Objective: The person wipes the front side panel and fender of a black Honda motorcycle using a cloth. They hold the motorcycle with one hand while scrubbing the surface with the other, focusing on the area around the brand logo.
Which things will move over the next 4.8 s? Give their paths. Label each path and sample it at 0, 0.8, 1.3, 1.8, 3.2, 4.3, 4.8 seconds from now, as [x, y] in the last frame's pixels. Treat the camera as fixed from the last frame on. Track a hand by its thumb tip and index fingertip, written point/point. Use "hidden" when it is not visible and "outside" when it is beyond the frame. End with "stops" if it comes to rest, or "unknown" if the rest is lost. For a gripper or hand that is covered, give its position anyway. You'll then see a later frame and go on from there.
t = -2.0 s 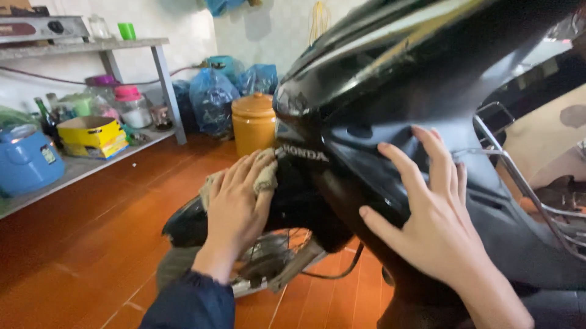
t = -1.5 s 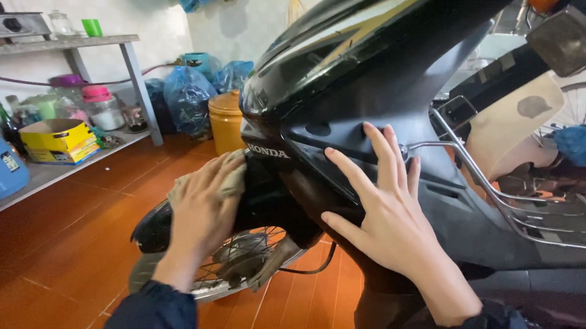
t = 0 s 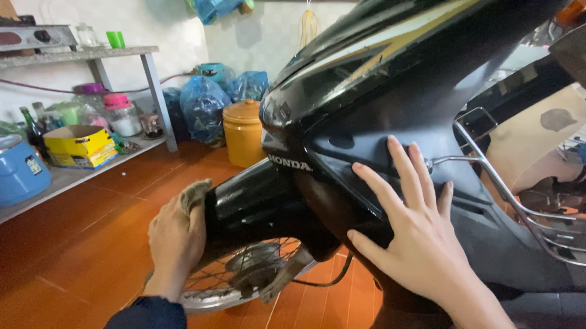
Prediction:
beige cleaning cloth: [192, 197] [218, 196] [186, 197] [181, 203] [207, 198] [235, 188] [224, 191]
left hand: [206, 201]/[212, 181] [227, 200]/[232, 173] [197, 196]/[206, 184] [189, 199]/[195, 190] [220, 197]/[222, 175] [249, 198]/[250, 167] [237, 193]/[237, 170]

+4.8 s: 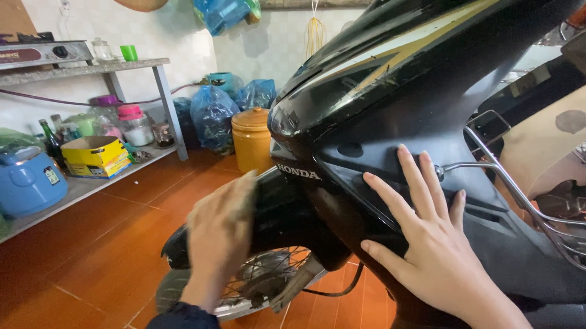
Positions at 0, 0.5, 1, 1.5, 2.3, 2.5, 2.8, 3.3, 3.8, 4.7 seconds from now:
beige cleaning cloth: [233, 199] [219, 202] [200, 205] [211, 206] [208, 200] [251, 199] [228, 202] [235, 200] [228, 203] [243, 199]
left hand: [246, 201]/[246, 179] [225, 206]/[228, 183] [211, 209]/[212, 193] [226, 208]/[232, 187] [223, 208]/[223, 179] [268, 213]/[273, 179] [246, 208]/[246, 179] [258, 209]/[249, 178] [233, 195]/[245, 185] [262, 207]/[268, 183]

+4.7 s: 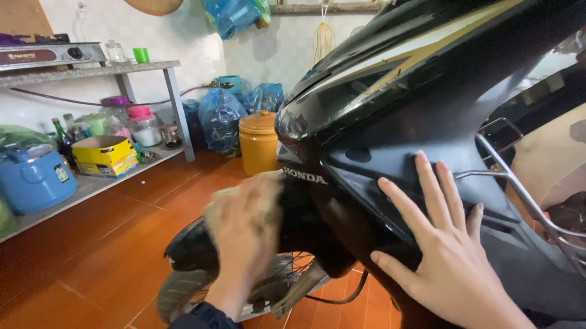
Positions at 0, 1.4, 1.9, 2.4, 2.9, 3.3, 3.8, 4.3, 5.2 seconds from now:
beige cleaning cloth: [247, 201] [254, 226] [245, 242] [236, 256] [255, 257] [236, 254] [187, 237] [215, 217] [192, 220]
left hand: [267, 210]/[274, 185] [266, 259]/[279, 216] [262, 285]/[273, 232] [265, 294]/[276, 250] [287, 283]/[297, 240] [267, 283]/[273, 238] [197, 240]/[196, 215] [222, 220]/[228, 192] [204, 209]/[218, 205]

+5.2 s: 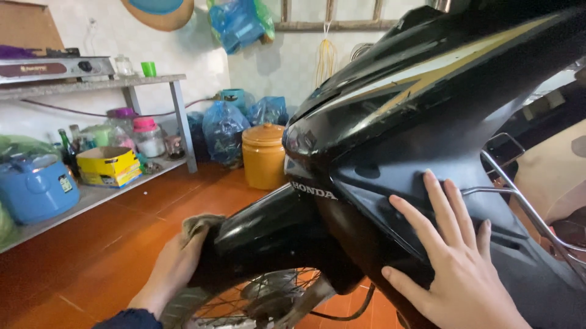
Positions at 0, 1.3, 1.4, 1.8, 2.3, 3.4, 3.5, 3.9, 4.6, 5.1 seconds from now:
beige cleaning cloth: [200, 228] [261, 205] [218, 225] [252, 213] [227, 224] [236, 219] [253, 215] [254, 214] [226, 217] [246, 211]
left hand: [212, 218]/[225, 213] [262, 214]/[275, 182] [227, 223]/[239, 196] [263, 224]/[269, 191] [235, 223]/[242, 200] [245, 217]/[249, 200] [265, 218]/[272, 192] [270, 219]/[272, 189] [236, 215]/[240, 198] [252, 209]/[260, 191]

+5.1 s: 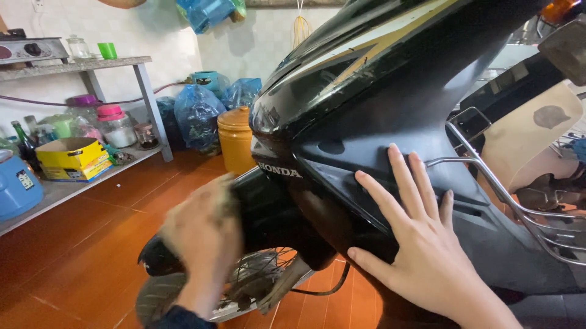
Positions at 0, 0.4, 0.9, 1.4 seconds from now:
beige cleaning cloth: [216, 201] [194, 206] [217, 202] [203, 205]
left hand: [222, 199]/[230, 179] [203, 203]/[210, 187] [229, 197]/[236, 179] [212, 212]/[208, 190]

